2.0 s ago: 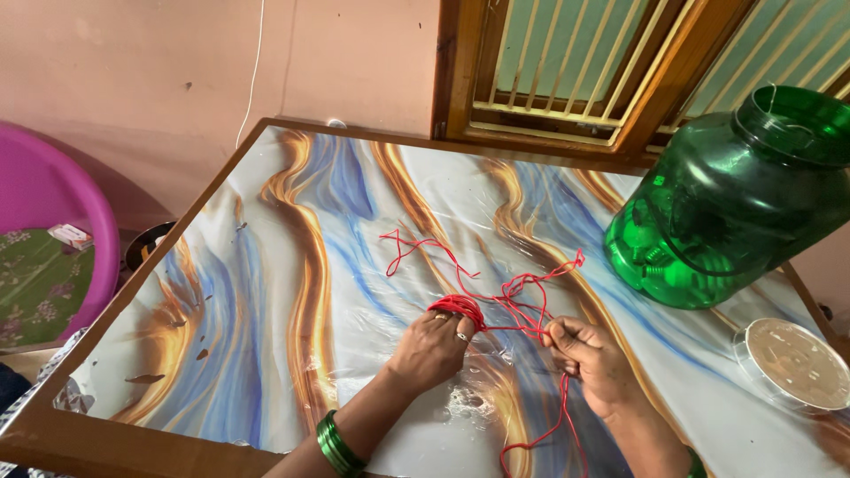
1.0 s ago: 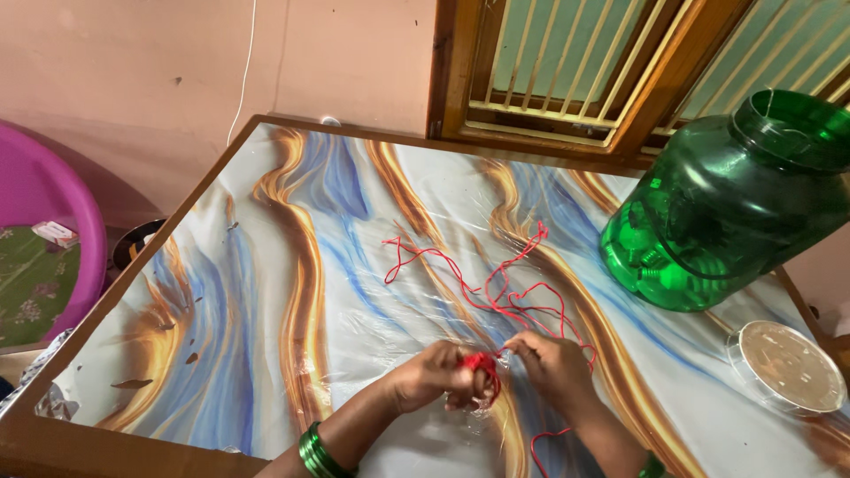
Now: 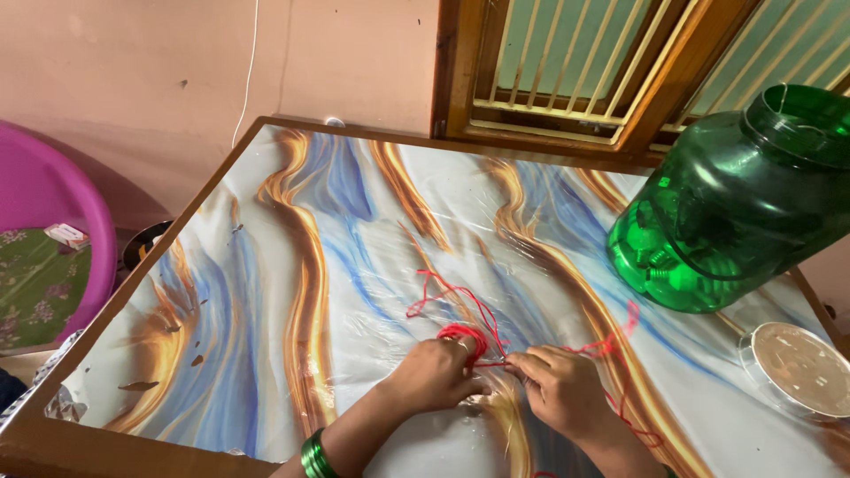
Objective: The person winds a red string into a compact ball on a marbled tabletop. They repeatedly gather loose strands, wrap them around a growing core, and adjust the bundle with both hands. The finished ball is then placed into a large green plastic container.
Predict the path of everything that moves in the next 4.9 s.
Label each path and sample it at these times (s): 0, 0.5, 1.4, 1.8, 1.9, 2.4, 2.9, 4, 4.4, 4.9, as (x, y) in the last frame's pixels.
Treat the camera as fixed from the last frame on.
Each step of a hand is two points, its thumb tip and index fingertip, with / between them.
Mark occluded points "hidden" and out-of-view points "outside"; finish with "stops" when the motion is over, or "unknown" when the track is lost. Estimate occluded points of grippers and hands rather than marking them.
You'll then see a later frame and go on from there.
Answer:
red string bundle: (464, 337) (483, 385) (340, 268) (277, 261) (276, 259) (304, 266) (352, 268) (341, 275) (356, 280) (448, 328)
left hand: (486, 389)/(468, 357) (485, 382)/(472, 402) (335, 255)/(338, 277) (300, 253)/(287, 265) (292, 253)/(280, 265) (321, 260)/(309, 270) (374, 270)/(355, 286) (358, 276)/(340, 288) (378, 284)/(360, 295) (466, 351)/(441, 351)
right hand: (519, 374)/(511, 358) (515, 369)/(508, 357) (757, 297)/(747, 286) (827, 299)/(844, 280) (817, 300)/(836, 279) (693, 327)/(711, 278) (507, 321)/(488, 310) (630, 320)/(635, 302) (537, 326)/(523, 305) (507, 310)/(499, 290)

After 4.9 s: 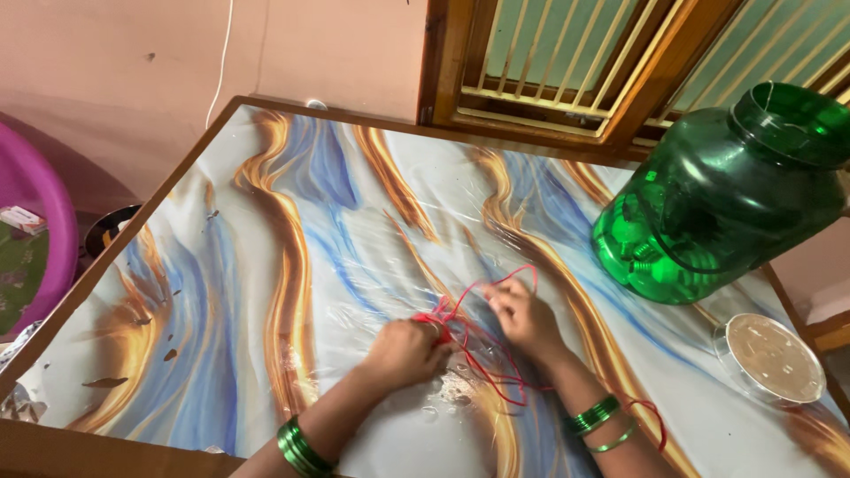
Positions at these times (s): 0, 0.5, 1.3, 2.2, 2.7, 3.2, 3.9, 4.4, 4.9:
red string bundle: (434, 324) (357, 283) (342, 278) (388, 296) (351, 274) (338, 269) (342, 272) (380, 291) (325, 255)
left hand: (452, 348)/(427, 347) (368, 290)/(352, 299) (358, 279)/(341, 289) (409, 306)/(388, 318) (366, 273)/(348, 283) (354, 269)/(336, 276) (360, 276)/(342, 285) (386, 291)/(374, 305) (348, 264)/(331, 267)
right hand: (493, 305)/(486, 285) (667, 259)/(664, 257) (562, 317)/(575, 308) (517, 248)/(512, 234) (606, 342)/(588, 343) (601, 384)/(577, 420) (618, 308)/(622, 312) (579, 320)/(581, 331) (669, 320)/(650, 299)

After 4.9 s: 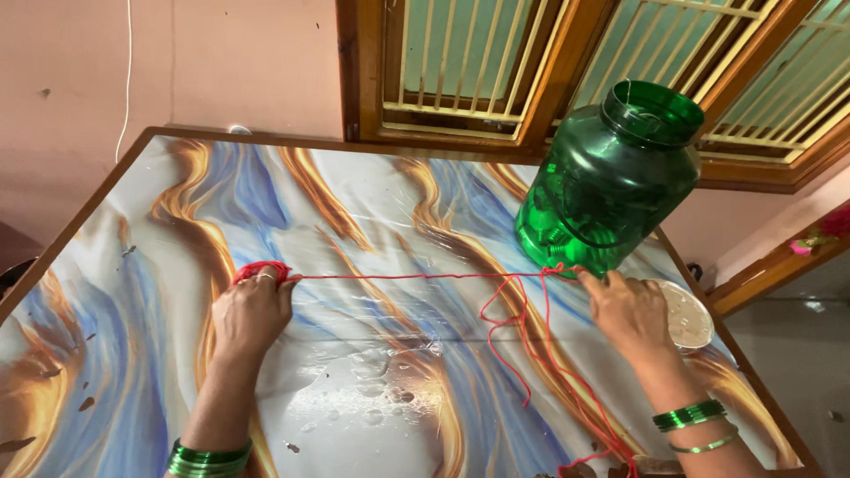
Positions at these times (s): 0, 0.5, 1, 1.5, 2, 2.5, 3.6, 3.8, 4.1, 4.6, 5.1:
red string bundle: (266, 271) (226, 262) (191, 253) (154, 237) (242, 267) (201, 273) (321, 278) (352, 318) (373, 306) (358, 287) (373, 301)
left hand: (292, 277)/(275, 282) (252, 263)/(229, 273) (221, 259)/(202, 269) (181, 243)/(163, 257) (263, 272)/(248, 281) (219, 275)/(210, 283) (333, 285)/(324, 294) (371, 317)/(360, 339) (324, 282)/(372, 306) (387, 316)/(375, 290) (335, 290)/(378, 299)
right hand: (594, 290)/(577, 274) (630, 241)/(647, 237) (663, 231)/(676, 228) (738, 305)/(704, 270) (567, 399)/(554, 324) (685, 308)/(666, 299) (360, 348)/(372, 286) (410, 322)/(400, 307) (412, 332)/(403, 334) (403, 339)/(399, 329) (418, 337)/(407, 330)

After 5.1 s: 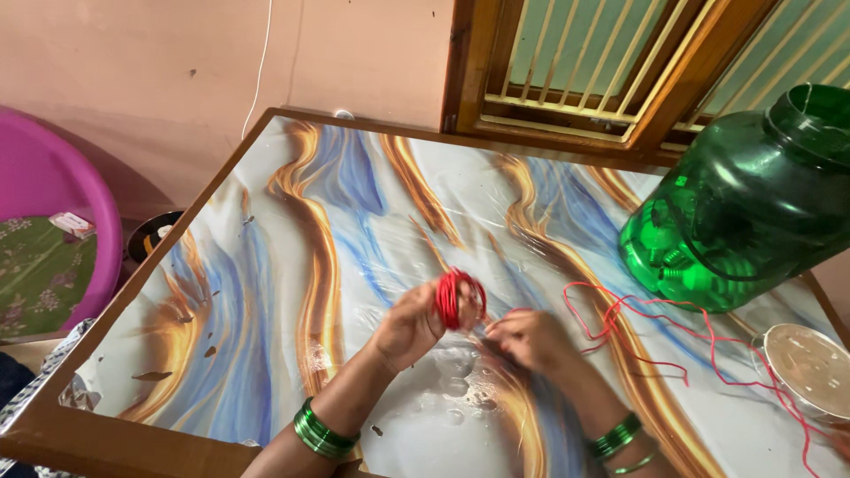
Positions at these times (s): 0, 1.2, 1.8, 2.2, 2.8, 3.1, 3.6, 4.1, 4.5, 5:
red string bundle: (457, 297) (429, 281) (447, 301) (449, 299) (469, 318) (446, 296) (463, 314) (456, 307) (391, 268) (338, 250)
left hand: (426, 282)/(465, 297) (447, 303)/(431, 300) (467, 311)/(444, 320) (465, 315)/(445, 322) (469, 344)/(464, 342) (464, 315)/(444, 320) (471, 333)/(459, 334) (463, 331)/(459, 331) (408, 277)/(395, 287) (352, 253)/(341, 258)
right hand: (496, 341)/(485, 332) (610, 273)/(608, 272) (478, 332)/(481, 312) (496, 322)/(497, 315) (496, 344)/(491, 336) (520, 363)/(525, 357) (512, 315)/(517, 308) (507, 329)/(506, 332) (544, 357)/(537, 344) (704, 348)/(707, 351)

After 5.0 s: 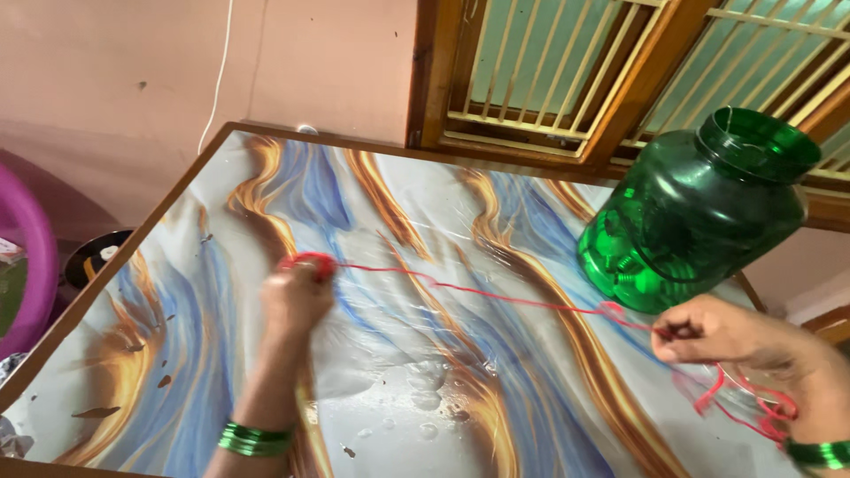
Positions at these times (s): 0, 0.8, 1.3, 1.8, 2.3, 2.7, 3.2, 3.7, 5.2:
red string bundle: (313, 266) (362, 279) (395, 299) (439, 328) (434, 324) (445, 333) (436, 311) (474, 382) (438, 317)
left hand: (328, 268)/(317, 273) (379, 287)/(363, 294) (417, 306)/(395, 320) (451, 353)/(435, 353) (452, 334)/(425, 342) (462, 347)/(454, 348) (459, 330)/(444, 329) (474, 391)/(468, 395) (456, 342)/(437, 335)
right hand: (669, 349)/(672, 352) (615, 298)/(619, 289) (472, 321)/(462, 305) (474, 370)/(472, 373) (479, 354)/(475, 329) (473, 360)/(471, 343) (496, 359)/(490, 366) (519, 329)/(517, 328) (525, 332)/(522, 323)

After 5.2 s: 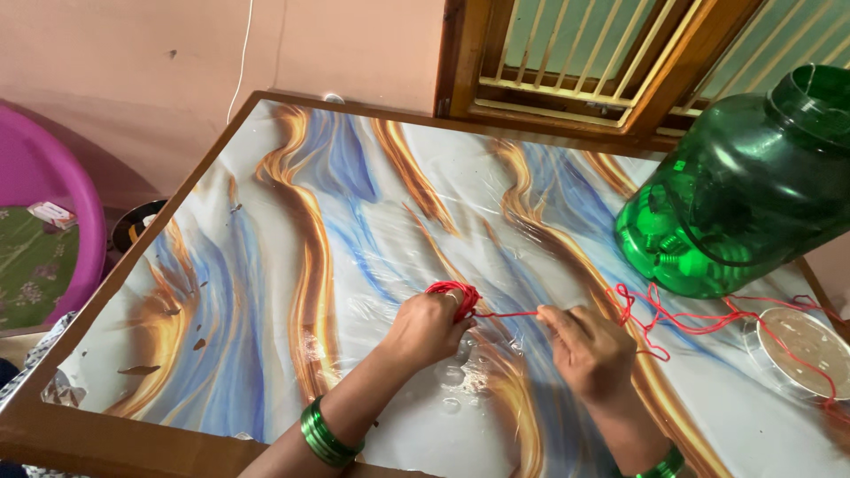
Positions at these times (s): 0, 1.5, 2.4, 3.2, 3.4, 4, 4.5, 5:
red string bundle: (457, 296) (468, 324) (473, 306) (491, 358) (492, 348) (472, 311) (453, 286) (376, 246)
left hand: (474, 322)/(455, 314) (483, 347)/(477, 346) (492, 320)/(488, 312) (502, 385)/(486, 379) (483, 343)/(495, 356) (483, 355)/(473, 323) (474, 315)/(458, 302) (409, 266)/(386, 263)
right hand: (547, 314)/(544, 305) (504, 345)/(510, 329) (501, 335)/(495, 328) (535, 322)/(547, 317) (513, 332)/(517, 324) (527, 327)/(508, 354) (602, 301)/(595, 308) (663, 320)/(660, 311)

